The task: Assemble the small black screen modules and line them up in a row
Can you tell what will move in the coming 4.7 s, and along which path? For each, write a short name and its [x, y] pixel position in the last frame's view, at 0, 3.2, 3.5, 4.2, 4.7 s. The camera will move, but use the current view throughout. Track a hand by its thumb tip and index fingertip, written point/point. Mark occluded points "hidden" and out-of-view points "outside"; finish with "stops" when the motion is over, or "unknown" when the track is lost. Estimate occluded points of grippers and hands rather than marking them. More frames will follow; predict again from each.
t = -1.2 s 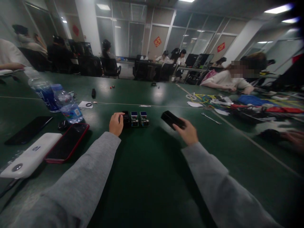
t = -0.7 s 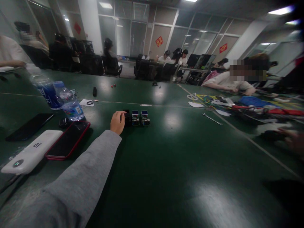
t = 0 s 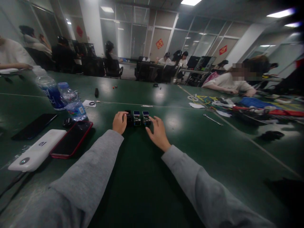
uncovered module with blue screen: [137, 118] [137, 118] [137, 118] [139, 118] [144, 119]
black cased screen module: [129, 118] [129, 118] [129, 118] [131, 118] [135, 117]
black module with green circuit board back: hidden [234, 156] [150, 136] [136, 140] [136, 140]
left hand: [125, 114]/[128, 114] [126, 115]/[129, 114] [126, 115]/[129, 114] [129, 116]/[131, 116] [136, 120]/[137, 118]
right hand: [148, 127]/[151, 118] [216, 153]/[223, 145] [157, 144]/[153, 133] [141, 129]/[139, 122] [145, 126]/[146, 122]

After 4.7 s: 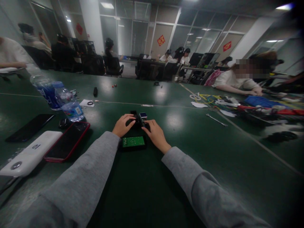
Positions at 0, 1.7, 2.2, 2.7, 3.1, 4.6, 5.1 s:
uncovered module with blue screen: [143, 119] [153, 121] hidden hidden hidden hidden hidden
black cased screen module: [133, 118] [133, 119] [134, 119] [136, 120] [142, 120] hidden hidden
right hand: [144, 127]/[145, 123] [155, 127]/[155, 119] unknown

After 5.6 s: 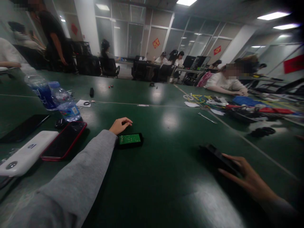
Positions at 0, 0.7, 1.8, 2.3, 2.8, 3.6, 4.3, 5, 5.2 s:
black module with green circuit board back: [130, 140] [130, 140] [145, 122] stops
black screen module with buttons: [220, 161] [134, 152] [140, 128] [136, 129] [134, 126] stops
right hand: [212, 167]/[212, 154] [135, 162]/[135, 137] [140, 132]/[145, 123] [142, 132]/[140, 127] [142, 132]/[141, 126] [138, 136]/[136, 127] [137, 137]/[136, 127] [140, 136]/[135, 130] [141, 136]/[135, 131]

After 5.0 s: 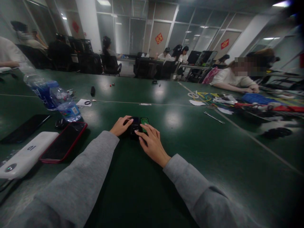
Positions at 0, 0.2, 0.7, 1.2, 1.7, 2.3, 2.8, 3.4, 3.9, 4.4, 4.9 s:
black screen module with buttons: [135, 127] [135, 127] [134, 128] [137, 130] [130, 131] [136, 128] stops
left hand: [132, 120]/[133, 118] [132, 121]/[133, 118] [134, 121]/[134, 118] [138, 123]/[135, 115] [130, 122]/[127, 115] [135, 130]/[131, 121] [133, 130]/[130, 121] [133, 131]/[130, 121] [131, 129]/[129, 120] stops
right hand: [141, 138]/[136, 132] [142, 138]/[136, 132] [140, 141]/[135, 134] [141, 137]/[146, 124] [129, 140]/[138, 122] [135, 129]/[137, 122] stops

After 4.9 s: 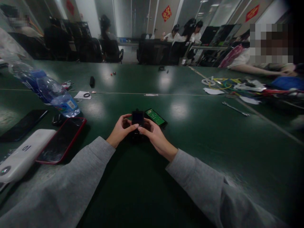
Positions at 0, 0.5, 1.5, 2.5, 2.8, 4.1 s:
black screen module with buttons: [138, 125] [138, 125] [138, 125] [137, 125] [136, 126] [124, 118]
left hand: [137, 125]/[132, 116] [135, 126]/[132, 115] [134, 126]/[132, 116] [137, 127]/[132, 116] [136, 126]/[131, 116] [134, 129]/[137, 119]
right hand: [139, 128]/[140, 118] [140, 128]/[139, 118] [140, 128]/[140, 119] [139, 129]/[139, 119] [138, 129]/[139, 118] [152, 126]/[156, 113]

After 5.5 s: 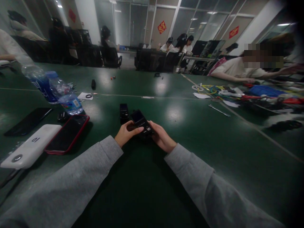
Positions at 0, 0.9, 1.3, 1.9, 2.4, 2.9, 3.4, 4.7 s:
left hand: [143, 129]/[141, 124] [144, 129]/[140, 127] [144, 129]/[141, 126] [143, 128]/[139, 127] [143, 128]/[139, 127] [143, 129]/[139, 126] [143, 129]/[139, 126] [137, 125]/[140, 121]
right hand: [151, 121]/[144, 122] [146, 130]/[146, 121] [148, 129]/[146, 121] [147, 129]/[146, 121] [146, 130]/[146, 122] stops

